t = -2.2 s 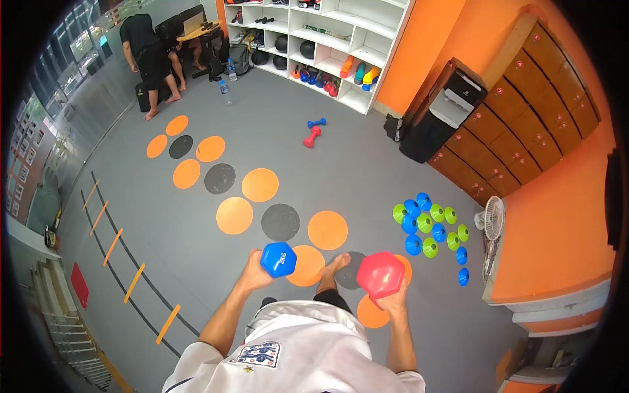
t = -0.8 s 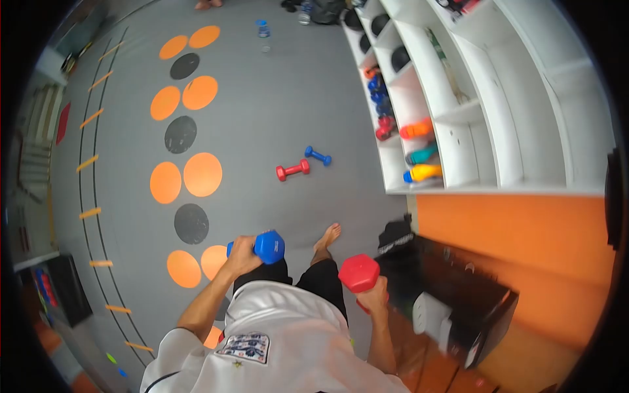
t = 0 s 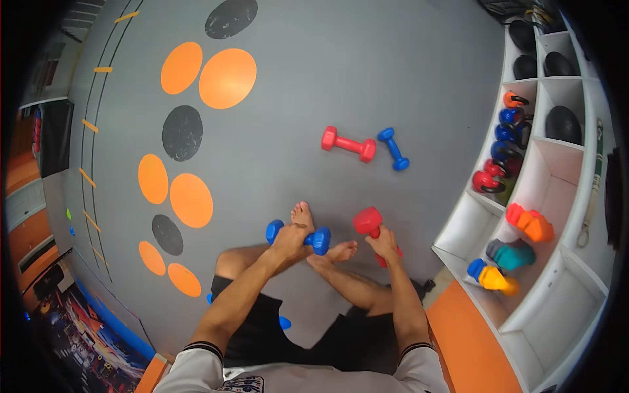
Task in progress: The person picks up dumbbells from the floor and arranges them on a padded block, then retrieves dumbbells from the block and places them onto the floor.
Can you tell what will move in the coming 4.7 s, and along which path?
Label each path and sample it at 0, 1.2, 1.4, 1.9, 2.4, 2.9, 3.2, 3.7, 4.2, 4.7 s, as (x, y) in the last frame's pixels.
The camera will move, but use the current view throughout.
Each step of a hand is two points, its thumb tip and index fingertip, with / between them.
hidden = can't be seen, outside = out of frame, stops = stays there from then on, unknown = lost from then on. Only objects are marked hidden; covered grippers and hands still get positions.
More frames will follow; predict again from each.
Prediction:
blue dumbbell: (298, 237) (318, 186) (318, 186) (318, 186) (318, 186) hidden hidden hidden hidden hidden
red dumbbell: (377, 236) (365, 211) (365, 211) (365, 211) hidden hidden hidden hidden hidden hidden
left hand: (309, 244)/(311, 234) (305, 250)/(310, 233) (288, 292)/(292, 271) outside outside unknown
right hand: (368, 235)/(373, 226) (388, 267)/(398, 245) (405, 307)/(420, 283) outside outside (84, 378)/(58, 349) unknown

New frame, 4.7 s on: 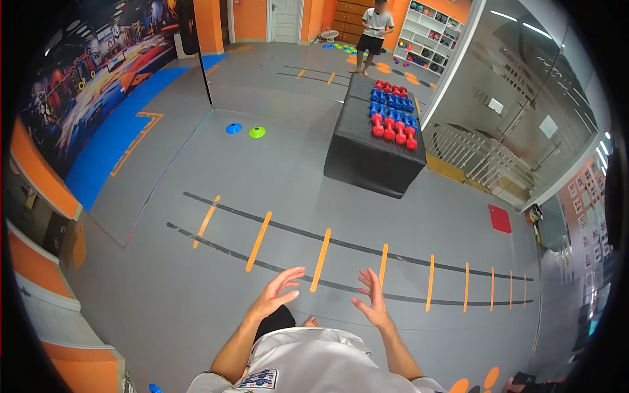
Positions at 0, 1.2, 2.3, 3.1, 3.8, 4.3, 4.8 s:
right hand: (352, 301)/(371, 269) (339, 96)/(352, 90) (368, 83)/(376, 86) (376, 118)/(382, 120) stops

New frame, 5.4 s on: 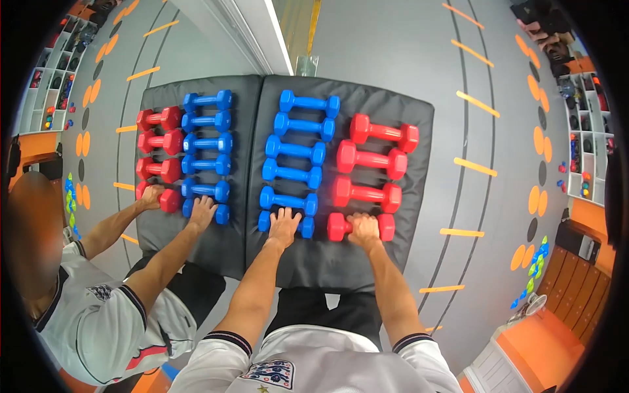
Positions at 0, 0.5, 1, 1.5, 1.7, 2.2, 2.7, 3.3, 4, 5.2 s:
blue dumbbell: (286, 224) (290, 261) (351, 359) (471, 389) (496, 379) (552, 314) (578, 266) (590, 223) (600, 192) (603, 156)
red dumbbell: (361, 227) (377, 309) (408, 391) outside outside (533, 361) (562, 314) (591, 265) (599, 227) (603, 181)
left hand: (289, 230)/(298, 218) (297, 269)/(301, 257) (354, 363)/(352, 361) outside (490, 384)/(491, 382) (546, 322)/(551, 314) (574, 274)/(579, 267) (587, 229)/(591, 221) (600, 198)/(600, 191) (603, 159)/(602, 157)
right hand: (353, 231)/(349, 221) (369, 311)/(367, 299) (397, 392)/(406, 386) outside outside (532, 355)/(536, 356) (563, 308)/(563, 308) (590, 261)/(590, 261) (597, 226)/(597, 227) (601, 180)/(601, 181)

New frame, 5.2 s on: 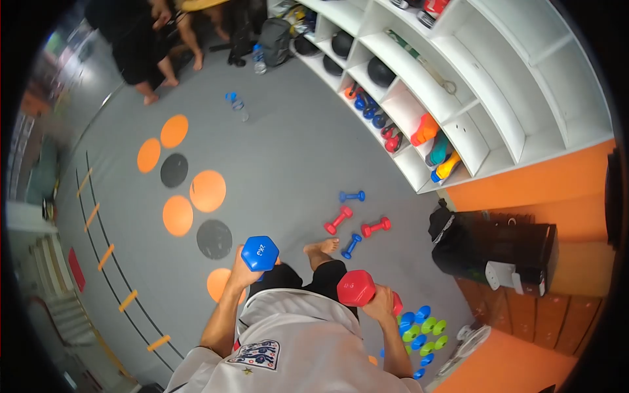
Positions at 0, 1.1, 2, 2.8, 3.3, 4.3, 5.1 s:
blue dumbbell: (258, 257) (310, 187) (304, 191) (306, 190) (306, 190) (306, 190) hidden
red dumbbell: (369, 294) (333, 203) (339, 177) (339, 179) (339, 179) (339, 179) hidden
left hand: (275, 257)/(263, 258) (314, 191)/(310, 190) (308, 195)/(299, 192) (316, 194)/(308, 183) (322, 131)/(321, 127) (255, 305)/(269, 310) outside
right hand: (356, 293)/(365, 291) (329, 196)/(332, 198) (336, 175)/(333, 173) (340, 196)/(339, 195) (341, 161)/(344, 158) (199, 317)/(203, 337) outside

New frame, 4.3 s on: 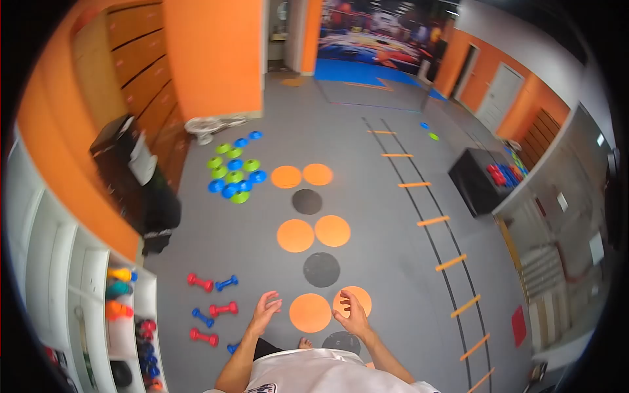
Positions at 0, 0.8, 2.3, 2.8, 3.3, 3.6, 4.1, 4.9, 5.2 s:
left hand: (280, 302)/(276, 292) (378, 179)/(378, 175) (447, 109)/(448, 110) (459, 108)/(460, 109) (470, 110)/(472, 111) (479, 115)/(482, 117) (495, 128)/(497, 131) (503, 145)/(505, 148) (503, 156)/(505, 159)
right hand: (334, 312)/(344, 293) (415, 204)/(427, 196) (456, 133)/(461, 133) (470, 121)/(473, 121) (473, 121)/(477, 123) (480, 125)/(483, 127) (494, 134)/(498, 136) (497, 157)/(500, 161) (492, 166)/(494, 170)

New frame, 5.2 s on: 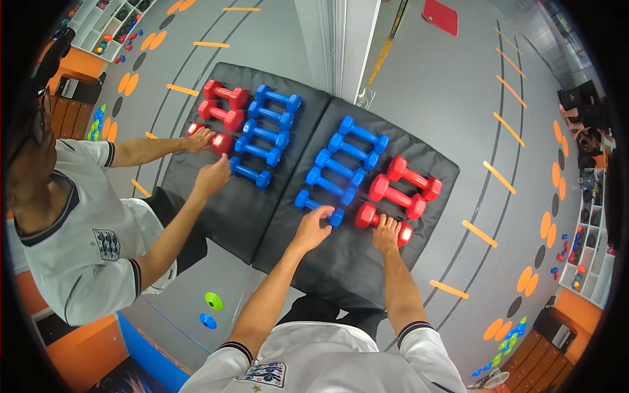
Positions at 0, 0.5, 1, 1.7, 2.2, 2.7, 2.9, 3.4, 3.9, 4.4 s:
blue dumbbell: (319, 207) (319, 208) (316, 227) (278, 293) (291, 314) (388, 385) outside outside (530, 360) (567, 327)
red dumbbell: (383, 224) (385, 222) (386, 222) (379, 245) (388, 330) outside outside outside outside (544, 362)
left hand: (330, 227)/(332, 209) (325, 218)/(330, 209) (324, 234)/(324, 225) (293, 297)/(284, 293) (304, 325)/(295, 316) outside/(389, 392) outside outside (527, 367)/(532, 363) (565, 333)/(568, 330)
right hand: (372, 231)/(384, 214) (378, 225)/(385, 211) (378, 225)/(386, 211) (372, 248)/(373, 239) (378, 337)/(385, 327) outside outside outside (516, 389)/(519, 389) (546, 355)/(545, 358)

